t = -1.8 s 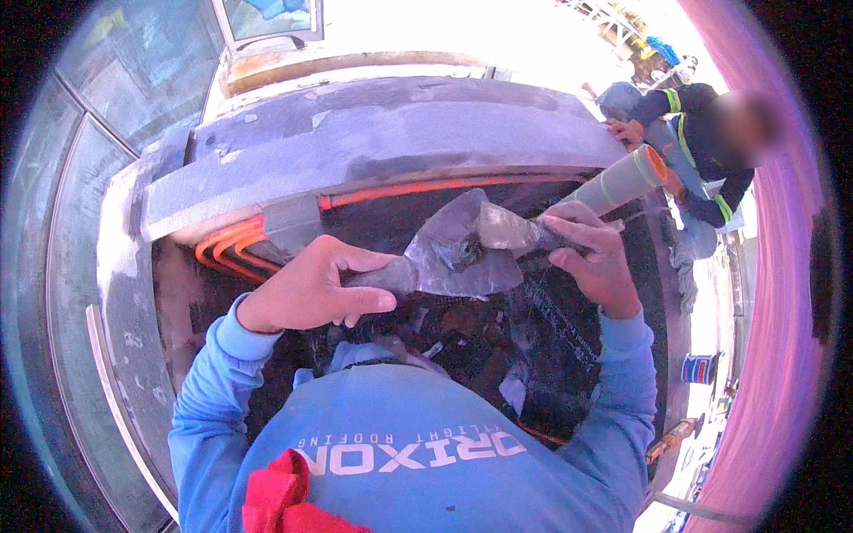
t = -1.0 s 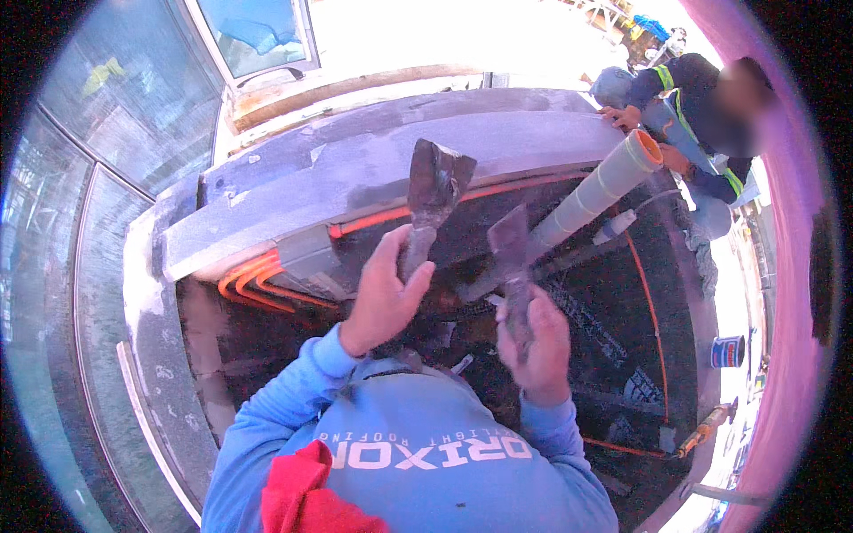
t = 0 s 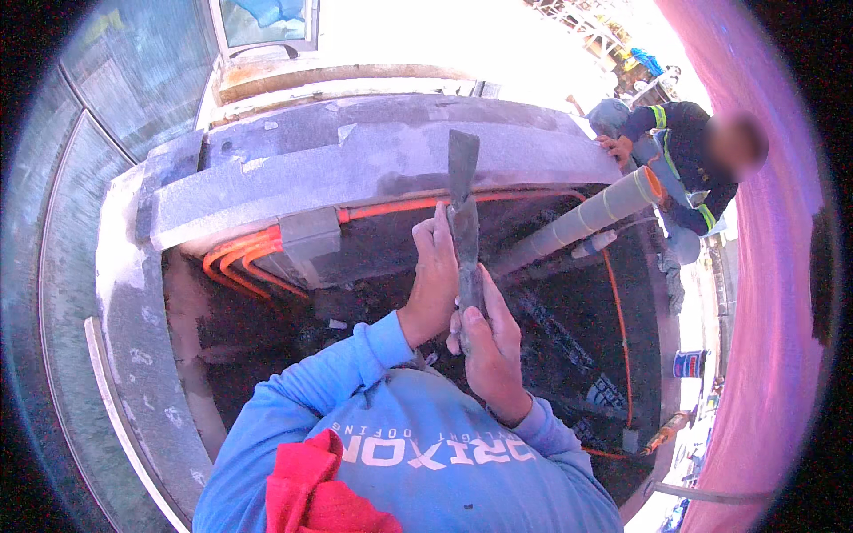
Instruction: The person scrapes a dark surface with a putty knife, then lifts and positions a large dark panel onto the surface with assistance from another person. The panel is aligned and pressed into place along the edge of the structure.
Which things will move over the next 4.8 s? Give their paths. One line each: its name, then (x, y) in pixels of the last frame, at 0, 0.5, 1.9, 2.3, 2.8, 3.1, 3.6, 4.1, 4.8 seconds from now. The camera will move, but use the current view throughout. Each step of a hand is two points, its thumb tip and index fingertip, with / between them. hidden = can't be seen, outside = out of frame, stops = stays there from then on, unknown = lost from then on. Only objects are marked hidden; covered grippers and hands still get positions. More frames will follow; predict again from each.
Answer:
wide putty knife: (460, 191) (469, 202) (479, 249) (524, 252) (518, 260) (527, 271) (506, 285) (518, 284) (517, 276)
narrow putty knife: (468, 264) (556, 215) (589, 246) (533, 287) (575, 317) (544, 320) (590, 302) (560, 311) (556, 288)
left hand: (465, 260)/(438, 202) (460, 254)/(444, 205) (451, 267)/(462, 279) (503, 269)/(511, 282) (507, 286)/(504, 280) (517, 310)/(515, 291) (493, 316)/(495, 292) (501, 313)/(505, 293) (500, 308)/(504, 288)
right hand: (471, 310)/(477, 267) (582, 262)/(577, 215) (591, 260)/(590, 233) (538, 310)/(541, 283) (576, 336)/(563, 316) (558, 340)/(535, 325) (597, 330)/(586, 306) (567, 337)/(572, 307) (563, 329)/(564, 295)

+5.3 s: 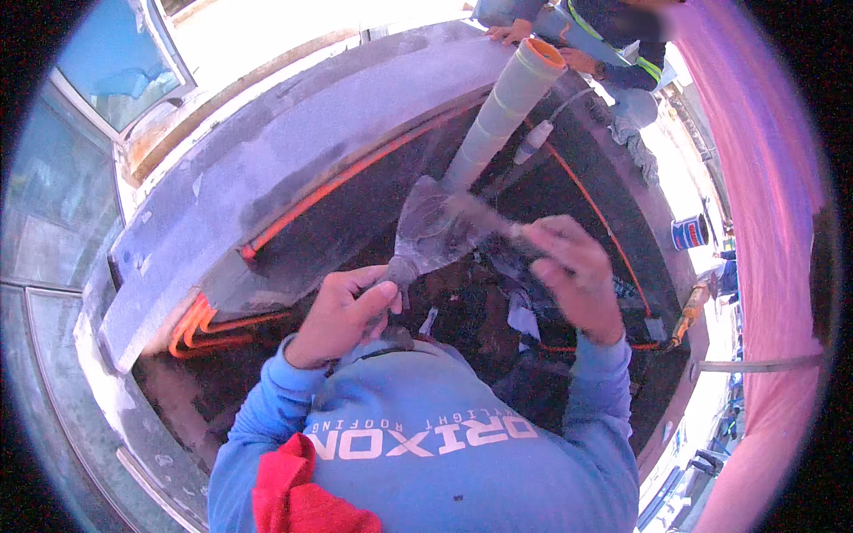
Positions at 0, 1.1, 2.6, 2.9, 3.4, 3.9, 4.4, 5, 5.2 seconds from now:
wide putty knife: (414, 255) (449, 211) (451, 245) (454, 241) (464, 246) (471, 251) (455, 288) (440, 297) (450, 278)
narrow putty knife: (507, 229) (565, 198) (525, 82) (517, 86) (515, 91) (516, 107) (482, 99) (451, 115) (460, 117)
left hand: (395, 289)/(399, 303) (432, 258)/(431, 227) (480, 282)/(456, 266) (480, 275)/(458, 262) (488, 277)/(466, 264) (494, 284)/(474, 271) (481, 322)/(460, 305) (467, 328)/(445, 312) (477, 311)/(453, 296)
right hand: (529, 268)/(523, 229) (598, 225)/(584, 202) (521, 97)/(528, 84) (511, 101)/(519, 89) (509, 112)/(516, 97) (513, 122)/(517, 105) (477, 117)/(488, 97) (450, 133)/(458, 109) (462, 137)/(469, 114)

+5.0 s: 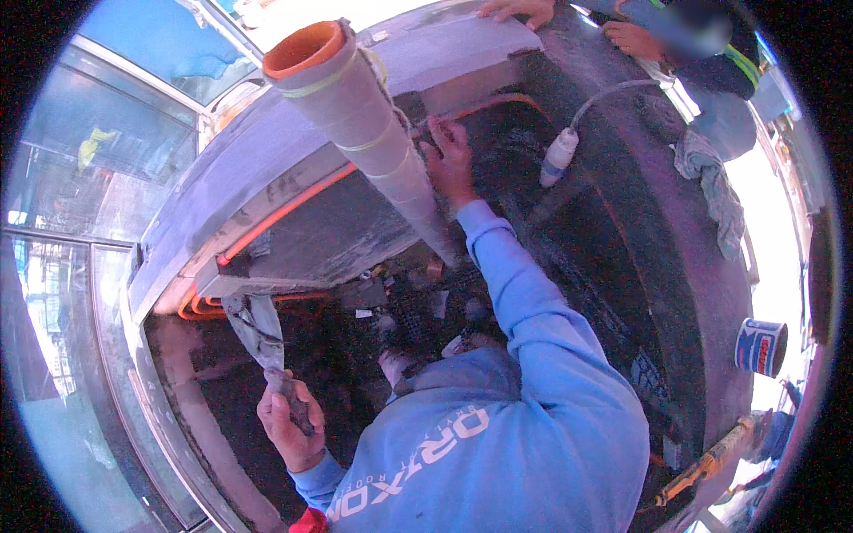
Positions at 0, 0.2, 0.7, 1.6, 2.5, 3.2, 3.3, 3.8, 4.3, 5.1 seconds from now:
wide putty knife: (269, 358) (271, 346) (290, 298) (254, 307) (273, 321) (281, 312) (280, 312) (283, 322) (272, 321) (206, 290)
narrow putty knife: (421, 125) (429, 127) (397, 266) (503, 165) (416, 126) (409, 115) (411, 118) (439, 135) (430, 140) (218, 259)
left hand: (269, 396)/(285, 371) (270, 388)/(286, 361) (295, 331)/(291, 312) (256, 331)/(274, 333) (274, 345)/(288, 342) (282, 335)/(296, 337) (282, 335)/(296, 336) (285, 346)/(298, 344) (275, 342)/(293, 345) (204, 319)/(200, 298)
right hand: (423, 147)/(428, 116) (436, 152)/(437, 123) (429, 286)/(407, 248) (512, 196)/(498, 166) (415, 153)/(407, 131) (420, 141)/(411, 120) (420, 139)/(410, 121) (441, 163)/(436, 140) (442, 170)/(434, 149) (242, 272)/(209, 261)

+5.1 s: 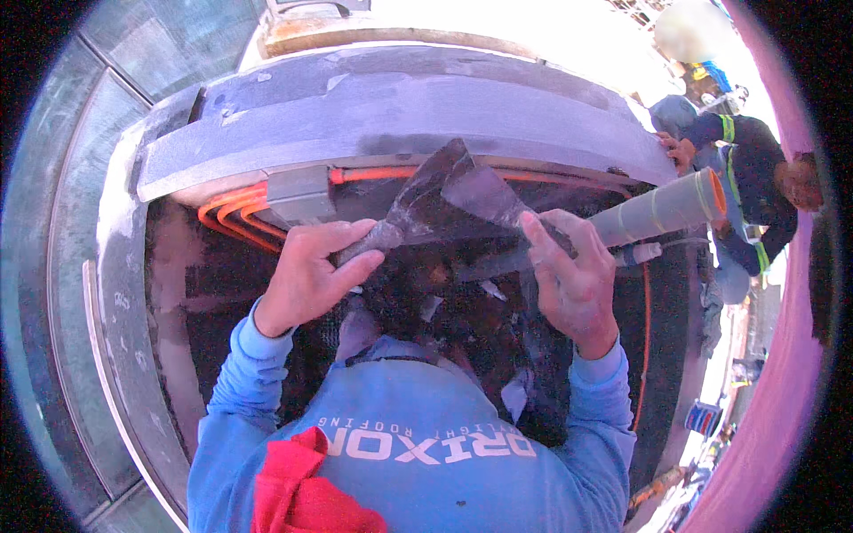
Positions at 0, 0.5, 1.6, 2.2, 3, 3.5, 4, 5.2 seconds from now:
wide putty knife: (401, 221) (265, 158) (218, 174) (303, 192) (239, 173) (176, 193) (163, 197) (319, 234)
narrow putty knife: (514, 215) (518, 252) (505, 186) (474, 213) (389, 223) (384, 179) (366, 189) (357, 267)
left hand: (374, 259)/(373, 225) (243, 205)/(259, 189) (201, 215)/(218, 203) (264, 235)/(271, 210) (225, 231)/(224, 204) (172, 231)/(178, 211) (162, 236)/(169, 217) (317, 295)/(309, 254)
right hand: (538, 248)/(525, 215) (520, 263)/(529, 228) (485, 208)/(511, 192) (473, 257)/(489, 218) (416, 258)/(399, 218) (364, 207)/(395, 182) (354, 212)/(371, 188) (372, 302)/(347, 282)

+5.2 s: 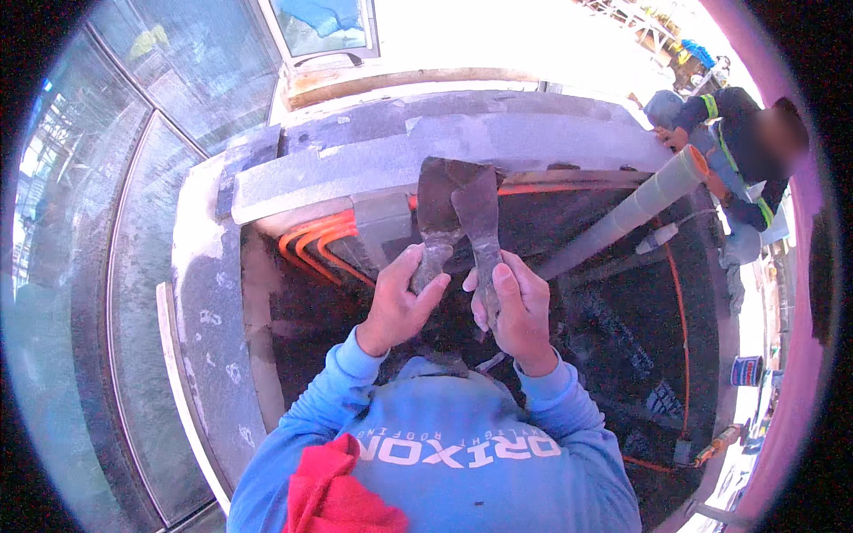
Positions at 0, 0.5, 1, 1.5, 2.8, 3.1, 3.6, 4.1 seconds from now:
wide putty knife: (441, 231) (425, 261) (460, 281) (403, 212) (366, 238) (427, 277) (248, 273) (212, 379)
narrow putty knife: (484, 244) (495, 303) (529, 262) (440, 285) (445, 254) (472, 215) (436, 259) (278, 235)
left hand: (442, 277)/(433, 247) (452, 304)/(440, 286) (460, 304)/(443, 283) (425, 279)/(405, 240) (398, 286)/(384, 271) (422, 307)/(413, 283) (259, 301)/(274, 277) (229, 403)/(229, 374)
right hand: (500, 263)/(474, 258) (518, 318)/(487, 319) (553, 284)/(519, 282) (466, 303)/(438, 306) (462, 270)/(439, 283) (494, 249)/(464, 267) (449, 271)/(436, 255) (281, 249)/(290, 235)

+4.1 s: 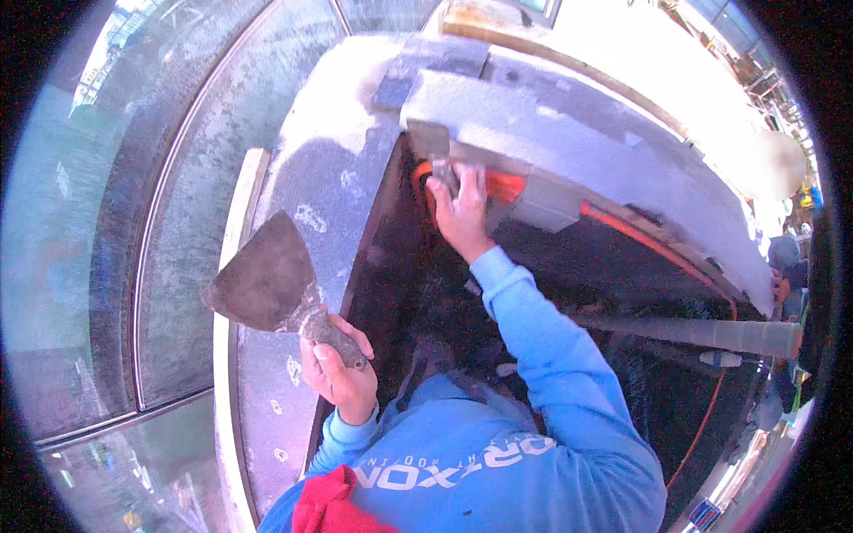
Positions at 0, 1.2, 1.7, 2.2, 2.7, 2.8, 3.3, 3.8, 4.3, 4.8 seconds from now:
wide putty knife: (295, 304) (399, 234) (526, 221) (555, 259) (582, 237) (592, 245) (598, 288) (599, 285) (598, 261) (614, 270)
narrow putty knife: (439, 160) (546, 249) (592, 322) (620, 289) (616, 330) (612, 336) (674, 329) (672, 318) (618, 339) (712, 320)
left hand: (310, 347)/(317, 303) (401, 286)/(399, 254) (520, 269)/(504, 245) (546, 296)/(535, 266) (558, 258)/(590, 251) (567, 265)/(595, 261) (584, 306)/(595, 293) (580, 306)/(594, 292) (584, 297)/(598, 286) (582, 279)/(592, 294)
right hand: (436, 178)/(452, 168) (533, 272)/(540, 262) (613, 343)/(572, 326) (636, 311)/(601, 305) (635, 348)/(594, 349) (630, 352)/(588, 356) (688, 352)/(642, 352) (682, 332)/(647, 330) (647, 337)/(613, 344) (715, 347)/(709, 311)

